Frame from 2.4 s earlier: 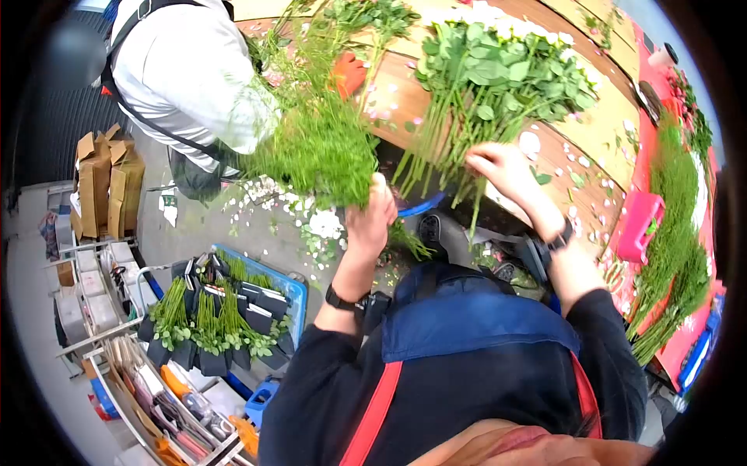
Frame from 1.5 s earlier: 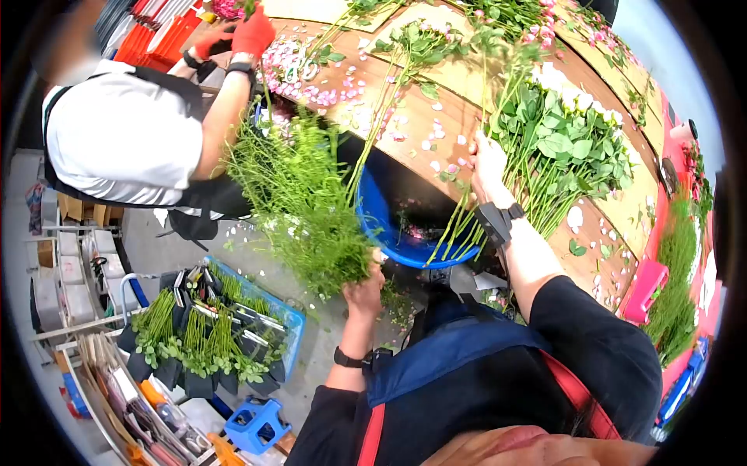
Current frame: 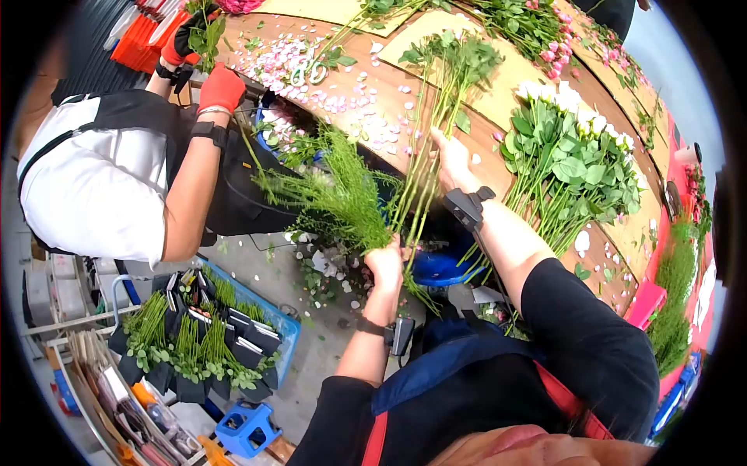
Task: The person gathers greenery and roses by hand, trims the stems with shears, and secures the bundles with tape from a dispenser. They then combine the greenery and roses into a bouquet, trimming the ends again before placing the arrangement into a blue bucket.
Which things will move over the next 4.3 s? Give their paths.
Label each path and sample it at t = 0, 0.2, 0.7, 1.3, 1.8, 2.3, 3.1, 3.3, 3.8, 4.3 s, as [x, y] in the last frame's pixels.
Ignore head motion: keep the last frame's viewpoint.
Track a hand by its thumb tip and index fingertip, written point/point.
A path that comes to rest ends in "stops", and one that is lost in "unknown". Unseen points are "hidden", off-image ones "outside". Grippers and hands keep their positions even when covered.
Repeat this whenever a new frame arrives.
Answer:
bouquet of feathery greenery: [348, 207] [341, 208] [326, 219] [503, 281] [524, 283] [488, 311] [468, 269] [470, 266] [502, 281] [497, 280]
bunch of pink spray roses: [449, 99] [464, 100] [531, 71] [503, 110] [488, 116] [434, 117] [422, 144] [442, 152] [473, 168] [470, 186]
left hand: [396, 234]/[394, 230] [391, 235]/[388, 229] [392, 252]/[399, 244] [563, 303]/[563, 288] [570, 329]/[572, 301] [538, 325]/[543, 304] [518, 312]/[521, 306] [525, 318]/[529, 302] [537, 323]/[540, 303] [528, 329]/[535, 307]
right hand: [436, 129]/[435, 135] [444, 132]/[442, 137] [554, 174]/[546, 166] [549, 325]/[544, 311] [547, 345]/[543, 343] [514, 375]/[511, 352] [506, 350]/[509, 338] [503, 349]/[506, 336] [587, 272]/[592, 262] [563, 271]/[573, 248]

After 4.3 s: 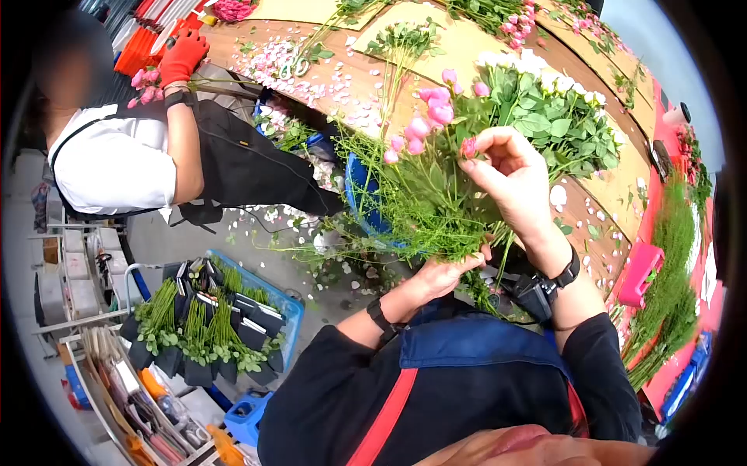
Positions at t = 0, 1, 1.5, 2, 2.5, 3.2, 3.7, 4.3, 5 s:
bouquet of feathery greenery: [444, 210] [472, 224] [487, 231] [499, 235] [538, 250] [565, 255] [562, 243] [567, 241] [622, 265]
bunch of pink spray roses: [441, 151] [478, 160] [495, 164] [505, 172] [561, 192] [578, 199] [584, 183] [587, 184] [649, 220]
leafy pink rose sprig: [469, 157] [549, 184] [573, 196] [560, 181] [613, 216] [650, 281] [648, 296] [620, 311] [634, 304]
left hand: [481, 257]/[490, 238] [508, 266]/[509, 258] [522, 270]/[524, 263] [530, 273]/[532, 265] [563, 292]/[565, 285] [583, 300]/[587, 287] [585, 293]/[588, 288] [583, 290]/[584, 282] [614, 302]/[612, 297]
right hand: [466, 163]/[472, 143] [543, 191]/[560, 172] [578, 202]/[583, 192] [578, 205]/[581, 179] [615, 222]/[621, 207] [674, 280]/[675, 263] [664, 290]/[666, 279] [626, 315]/[630, 310] [617, 335]/[616, 334]

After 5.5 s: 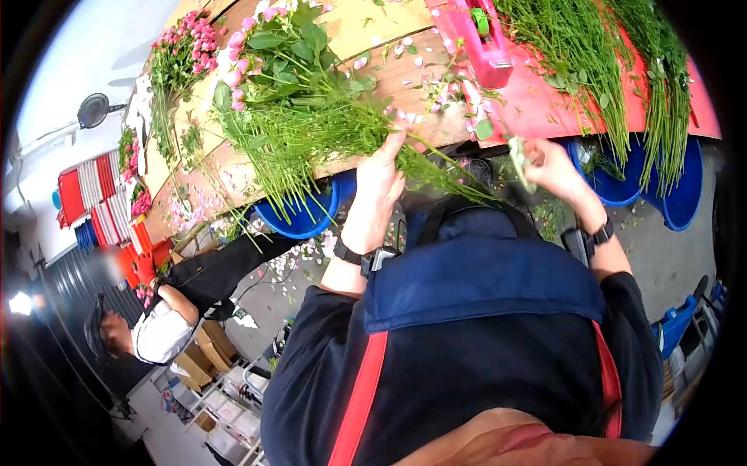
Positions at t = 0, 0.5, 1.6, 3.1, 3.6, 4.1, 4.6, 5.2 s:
bouquet of feathery greenery: [327, 126] [327, 129] [318, 155] [310, 217] [224, 262] [219, 261] [214, 256] [218, 218]
bunch of pink spray roses: [280, 70] [277, 72] [266, 98] [287, 160] [191, 246] [189, 246] [187, 245] hidden
pale green shears: [519, 161] [478, 179] [363, 135] [427, 112] [418, 91] stops
small bunch of white roses: hidden hidden hidden hidden hidden [231, 139] [206, 160] [217, 189]
left hand: [400, 129]/[398, 117] [410, 133]/[403, 116] [371, 165]/[375, 151] [324, 232]/[337, 224] [239, 253]/[248, 249] [232, 254]/[238, 252] [226, 245]/[231, 244] [229, 218]/[238, 212]
right hand: [526, 170]/[523, 159] [479, 200]/[480, 182] [370, 155]/[373, 125] [414, 116]/[420, 102] [309, 142]/[314, 134] [244, 168]/[252, 158] [221, 171]/[228, 173] [266, 215]/[266, 213]

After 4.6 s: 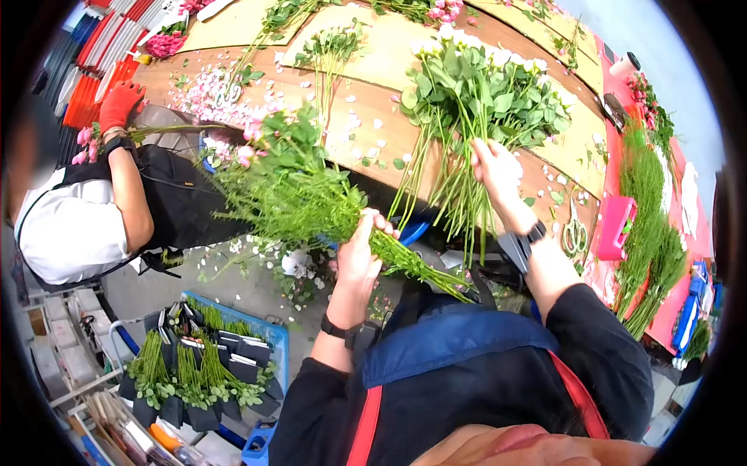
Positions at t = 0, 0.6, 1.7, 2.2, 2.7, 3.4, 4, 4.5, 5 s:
bouquet of feathery greenery: [315, 204] [400, 172] [348, 216] [330, 211] [405, 193] [556, 202] [609, 229] [591, 244] [606, 257]
small bunch of white roses: [467, 111] [418, 139] [349, 179] [336, 183] [396, 152] hidden hidden hidden hidden
single white rose: hidden hidden [458, 110] [484, 108] [427, 173] hidden hidden hidden hidden
left hand: [366, 212]/[375, 217] [441, 196]/[447, 199] [401, 220]/[403, 231] [386, 218]/[388, 234] [445, 212]/[457, 213] [590, 247]/[586, 249] [617, 286]/[622, 278] [609, 291]/[607, 288] [590, 323]/[588, 302]
right hand: [477, 143]/[472, 151] [475, 233]/[468, 229] [452, 143]/[463, 145] [486, 135]/[491, 124] [472, 251]/[478, 233] [555, 281]/[568, 257] [607, 302]/[609, 288] [611, 305]/[608, 298] [599, 315]/[600, 307]

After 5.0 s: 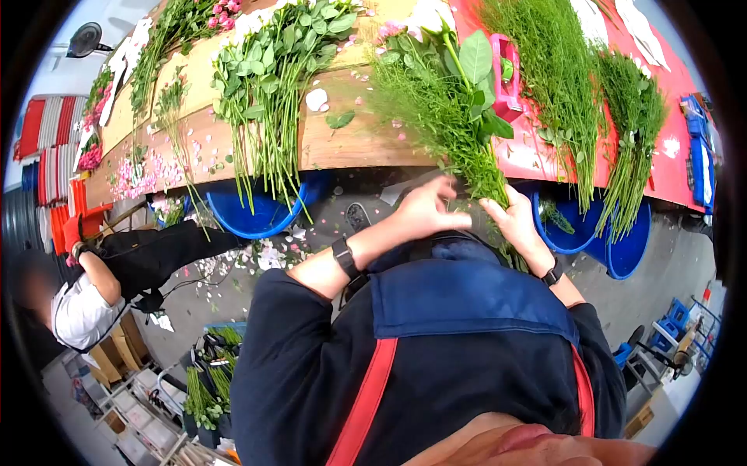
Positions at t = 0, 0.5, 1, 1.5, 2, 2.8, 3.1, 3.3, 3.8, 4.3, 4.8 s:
bouquet of feathery greenery: [449, 122] [467, 192] [491, 225] [482, 212] [439, 125] [445, 123] [488, 140] [476, 142] [447, 129] [457, 125] [466, 187]
left hand: [464, 219]/[454, 191] [438, 235]/[454, 217] [447, 238]/[461, 223] [480, 218]/[490, 205] [472, 225]/[474, 202] [502, 142]/[495, 123] [520, 157]/[515, 146] [527, 159]/[517, 139] [513, 146]/[502, 119] [505, 151]/[499, 131] [538, 177]/[512, 206]
right hand: [483, 202]/[486, 190] [476, 224]/[470, 214] [494, 243]/[491, 235] [478, 222]/[474, 214] [487, 186]/[489, 178] [528, 121]/[526, 124] [524, 155]/[520, 154] [524, 149]/[523, 136] [510, 146]/[512, 146] [519, 149]/[513, 151] [531, 193]/[544, 163]

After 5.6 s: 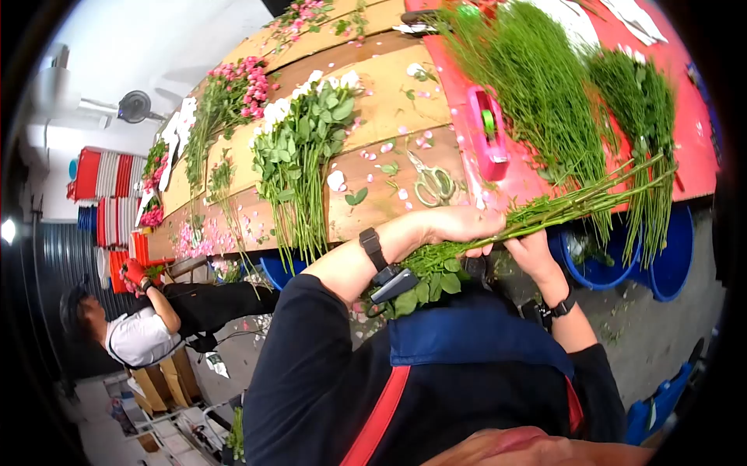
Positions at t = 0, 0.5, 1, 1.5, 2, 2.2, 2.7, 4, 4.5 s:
bouquet of feathery greenery: [455, 250] [439, 174] [613, 108] [604, 110] [607, 123] [607, 123] [607, 123] [607, 123] hidden
long leafy rose stem: [223, 192] [223, 192] [223, 192] [223, 192] [223, 192] [223, 192] [223, 192] [209, 191] [213, 167]
tied bouquet of greenery and roses: [642, 116] [642, 116] [642, 116] [642, 116] [662, 139] [661, 132] [636, 109] [636, 109] hidden
left hand: [505, 225]/[485, 254] [500, 212]/[497, 210] [549, 229]/[569, 208] [470, 255]/[482, 232] [467, 257]/[474, 236] [460, 253]/[464, 236] [378, 247]/[376, 244] [236, 240]/[241, 244] [241, 242]/[240, 244]
right hand: [503, 232]/[500, 215] [556, 248]/[571, 213] [631, 202]/[638, 202] [633, 186]/[652, 172] [659, 185]/[662, 192] [653, 188]/[658, 190] [451, 236]/[452, 231] [358, 107]/[365, 106] [354, 33]/[355, 36]

